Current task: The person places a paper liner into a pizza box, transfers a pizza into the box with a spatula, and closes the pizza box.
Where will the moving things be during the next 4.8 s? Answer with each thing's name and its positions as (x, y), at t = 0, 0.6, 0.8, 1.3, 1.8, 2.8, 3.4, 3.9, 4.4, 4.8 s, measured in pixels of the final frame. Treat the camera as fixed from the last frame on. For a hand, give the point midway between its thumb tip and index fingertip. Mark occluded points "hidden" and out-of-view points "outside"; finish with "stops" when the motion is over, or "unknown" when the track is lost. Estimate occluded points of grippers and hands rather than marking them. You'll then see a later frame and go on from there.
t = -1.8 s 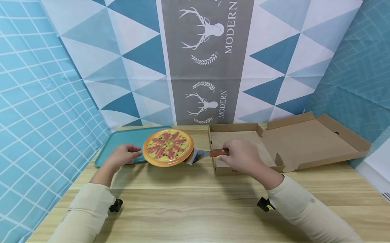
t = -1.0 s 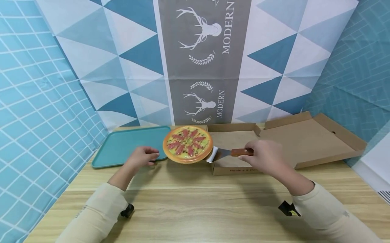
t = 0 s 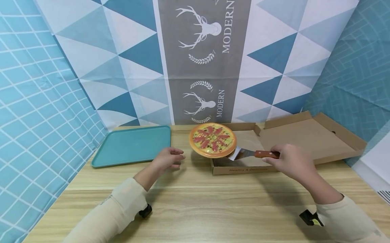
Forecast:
round toy pizza: (213, 140) (230, 135) (233, 136) (237, 139) (241, 144) (236, 146) stops
metal spatula with wooden handle: (240, 153) (256, 151) (260, 151) (264, 153) (268, 157) (262, 157) (262, 154) (267, 155) (274, 156) (279, 157)
left hand: (180, 156) (199, 156) (203, 157) (209, 155) stops
right hand: (265, 161) (283, 161) (286, 160) (290, 162) (292, 165) (284, 162) (286, 158) (293, 155) (302, 152) (306, 151)

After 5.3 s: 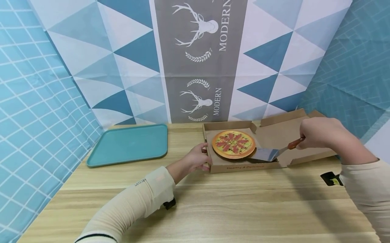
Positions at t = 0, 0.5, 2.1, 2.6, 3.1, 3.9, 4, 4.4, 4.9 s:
metal spatula with wooden handle: (275, 154) (274, 152) (281, 151) (282, 150) (275, 145) (249, 144) (244, 144) (231, 144) (218, 147)
left hand: (207, 154) (207, 153) (207, 154) (207, 154) (206, 154) (204, 157) (202, 157) (197, 159) (193, 163)
right hand: (301, 149) (299, 144) (302, 133) (310, 133) (304, 136) (276, 147) (271, 148) (255, 149) (243, 154)

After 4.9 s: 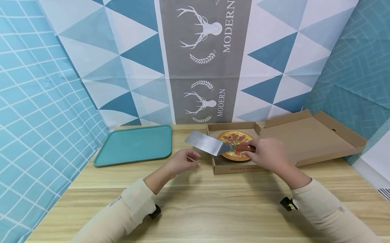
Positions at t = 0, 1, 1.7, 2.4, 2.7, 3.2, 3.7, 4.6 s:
metal spatula with wooden handle: (222, 147) (205, 151) (183, 149) (170, 152) (167, 152) (161, 151) (156, 150) (150, 145)
left hand: (197, 163) (188, 173) (183, 176) (178, 178) stops
right hand: (246, 155) (226, 155) (204, 151) (188, 154) (184, 154) (176, 153) (169, 151) (165, 145)

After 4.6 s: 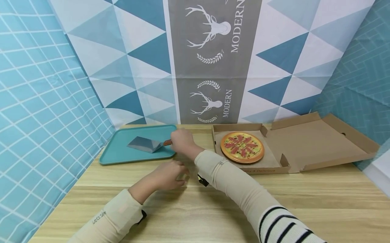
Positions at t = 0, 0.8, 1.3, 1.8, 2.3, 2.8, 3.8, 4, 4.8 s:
left hand: (182, 180) (185, 179) (188, 178) (191, 176) (196, 168) (202, 160) (208, 158) stops
right hand: (171, 145) (174, 141) (182, 141) (200, 137) (218, 140) (237, 138) (317, 129) (321, 130) (344, 141)

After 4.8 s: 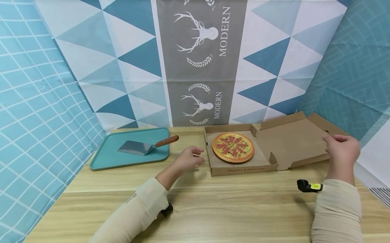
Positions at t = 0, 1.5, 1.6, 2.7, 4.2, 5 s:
cardboard pizza box: (267, 146) (267, 145) (267, 145) (264, 142) (260, 139) (257, 140)
left hand: (201, 156) (206, 156) (206, 156) (207, 159) (194, 135) (195, 140)

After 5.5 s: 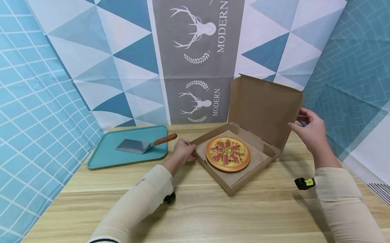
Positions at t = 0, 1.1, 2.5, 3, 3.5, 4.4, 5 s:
cardboard pizza box: (251, 137) (237, 135) (231, 135) (231, 134) (230, 134) (226, 134) (222, 130)
left hand: (190, 146) (184, 157) (193, 171) (196, 138) (195, 112) (192, 114) (187, 112)
right hand: (291, 115) (268, 105) (261, 104) (260, 106) (258, 106) (251, 110) (249, 105)

